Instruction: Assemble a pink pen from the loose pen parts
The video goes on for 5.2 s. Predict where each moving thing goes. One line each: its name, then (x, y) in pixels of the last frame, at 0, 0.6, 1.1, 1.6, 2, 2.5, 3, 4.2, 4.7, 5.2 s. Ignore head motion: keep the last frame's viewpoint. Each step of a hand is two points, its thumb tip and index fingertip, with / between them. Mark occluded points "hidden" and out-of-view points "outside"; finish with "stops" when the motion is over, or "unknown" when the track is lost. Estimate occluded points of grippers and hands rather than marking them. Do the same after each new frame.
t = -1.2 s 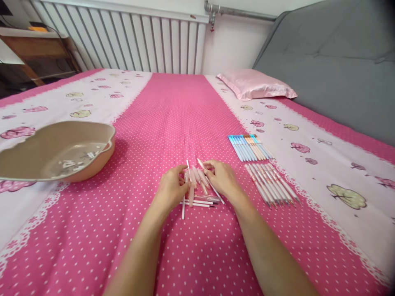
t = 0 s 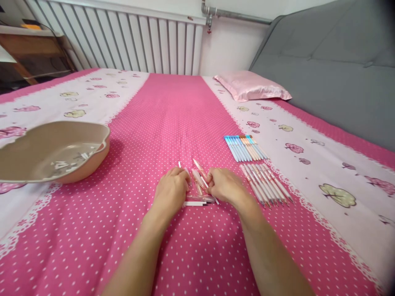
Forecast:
white pen refill: (209, 189) (214, 166) (219, 148) (221, 151) (219, 152) (201, 163) (170, 146) (158, 145) (160, 144) (177, 149)
translucent pink pen tip section: hidden (186, 175) (185, 169) (187, 169) (190, 171) (193, 173) (169, 158) (161, 157) (163, 157) (177, 161)
left hand: (182, 181)/(188, 187) (187, 174)/(191, 171) (189, 167)/(188, 168) (191, 168)/(191, 168) (194, 168)/(194, 170) (199, 172)/(202, 167) (174, 159)/(175, 153) (166, 157)/(165, 151) (168, 157)/(167, 151) (181, 161)/(181, 156)
right hand: (212, 188)/(208, 184) (216, 166)/(214, 166) (227, 141)/(221, 144) (233, 139)/(230, 128) (229, 141)/(227, 130) (210, 149)/(201, 140) (200, 159)/(198, 139) (178, 185)/(176, 185) (183, 179)/(177, 181) (205, 155)/(205, 151)

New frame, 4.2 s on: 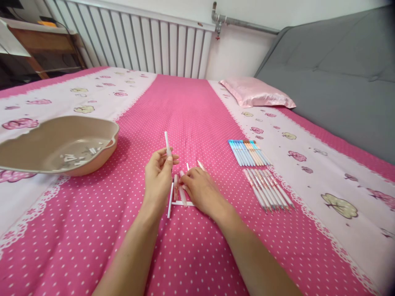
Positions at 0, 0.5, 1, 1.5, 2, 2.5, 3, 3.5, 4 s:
white pen refill: (167, 144) (169, 143) (185, 149) (206, 162) (210, 163) (207, 162) (204, 164) hidden hidden
translucent pink pen tip section: (169, 155) (171, 156) (184, 160) (199, 171) (201, 172) (200, 170) (199, 171) (198, 169) (197, 167)
pink patterned pen barrel: hidden hidden (211, 153) (230, 144) (230, 143) (219, 147) (217, 148) (214, 149) (213, 149)
left hand: (174, 156)/(173, 150) (176, 156)/(175, 150) (189, 161)/(188, 156) (203, 172)/(205, 171) (206, 173)/(209, 174) (206, 171)/(207, 166) (204, 171)/(203, 167) (202, 169)/(203, 165) (200, 168)/(204, 169)
right hand: (183, 184)/(181, 184) (188, 179)/(182, 180) (212, 156)/(212, 152) (228, 146)/(233, 139) (228, 145)/(232, 138) (217, 149)/(218, 141) (215, 150)/(215, 143) (206, 155)/(206, 146) (207, 156)/(209, 142)

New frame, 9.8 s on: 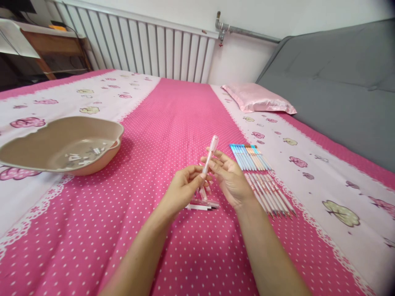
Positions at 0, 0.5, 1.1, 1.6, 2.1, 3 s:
left hand: (212, 174)/(213, 174) (212, 175)/(209, 174) (211, 173)/(212, 174) (212, 177)/(205, 177) (207, 170)/(216, 178) (212, 180)/(211, 183)

